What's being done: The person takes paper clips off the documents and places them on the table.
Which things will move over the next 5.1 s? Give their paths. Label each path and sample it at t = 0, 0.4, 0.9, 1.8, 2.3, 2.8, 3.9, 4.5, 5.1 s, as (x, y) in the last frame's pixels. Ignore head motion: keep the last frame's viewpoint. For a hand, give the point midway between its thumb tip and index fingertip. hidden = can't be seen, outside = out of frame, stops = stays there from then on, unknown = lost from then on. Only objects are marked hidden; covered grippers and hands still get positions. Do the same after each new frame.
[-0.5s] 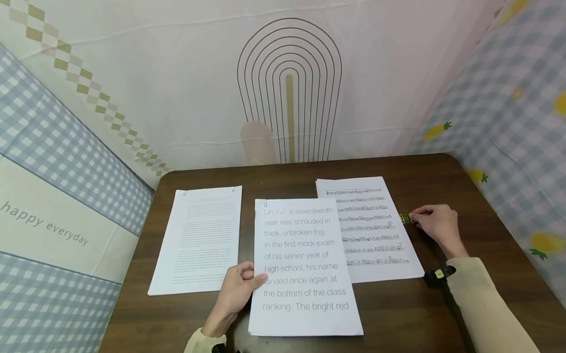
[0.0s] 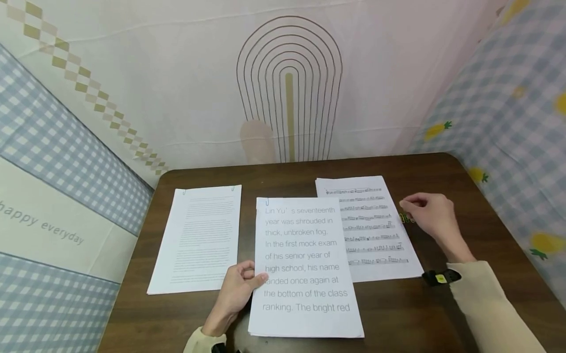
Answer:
large-print document stack: (302, 266) (306, 268) (311, 274) (314, 277) (313, 277) (311, 276) (285, 247) (277, 235) (278, 231)
blue paper clip: (267, 202) (271, 203) (279, 206) (282, 205) (284, 202) (291, 194) (372, 197) (406, 203) (415, 212)
left hand: (270, 272) (273, 274) (278, 277) (278, 281) (277, 281) (276, 280) (255, 259) (248, 246) (249, 240)
right hand: (403, 202) (351, 200) (300, 201) (283, 207) (286, 202) (293, 194) (373, 195) (407, 201) (418, 211)

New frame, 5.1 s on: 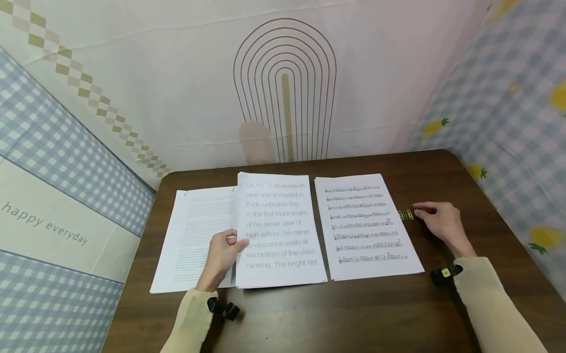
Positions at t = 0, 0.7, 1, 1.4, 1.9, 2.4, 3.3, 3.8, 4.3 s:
left hand: (250, 239) (253, 236) (253, 237) (252, 236) (251, 238) (249, 240) (186, 238) (175, 236) (168, 235)
right hand: (417, 207) (418, 209) (418, 210) (420, 210) (419, 213) (388, 218) (262, 231) (233, 243) (232, 246)

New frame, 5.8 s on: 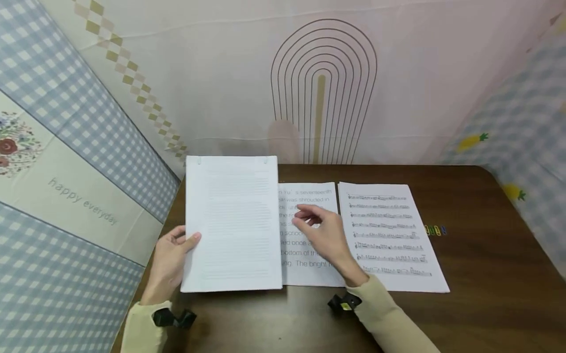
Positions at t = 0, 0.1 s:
small-print document stack: (232, 222) (246, 228)
green paper clip: (267, 160) (282, 167)
teal paper clip: (198, 160) (216, 165)
left hand: (201, 231) (215, 235)
right hand: (296, 214) (307, 209)

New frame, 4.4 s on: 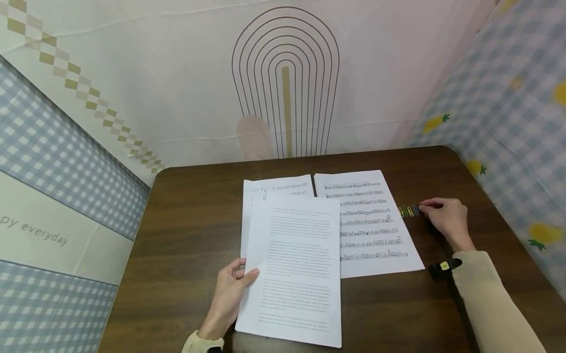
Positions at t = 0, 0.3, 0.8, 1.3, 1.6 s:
teal paper clip: (264, 195) (264, 195) (268, 195) (272, 196) (276, 197)
right hand: (424, 204) (424, 204) (427, 200) (375, 185) (327, 189)

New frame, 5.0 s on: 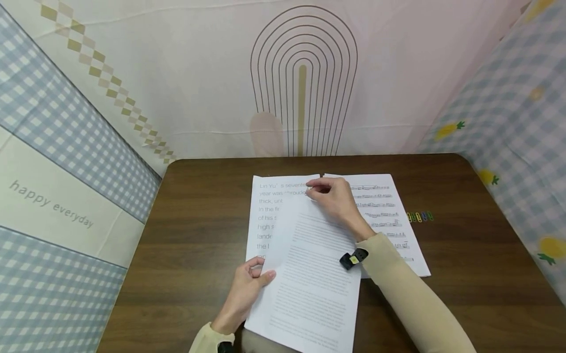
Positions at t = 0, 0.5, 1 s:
small-print document stack: (310, 273) (295, 267) (273, 249)
teal paper clip: (308, 188) (339, 189) (373, 195)
left hand: (277, 269) (260, 261) (240, 253)
right hand: (309, 189) (340, 189) (374, 194)

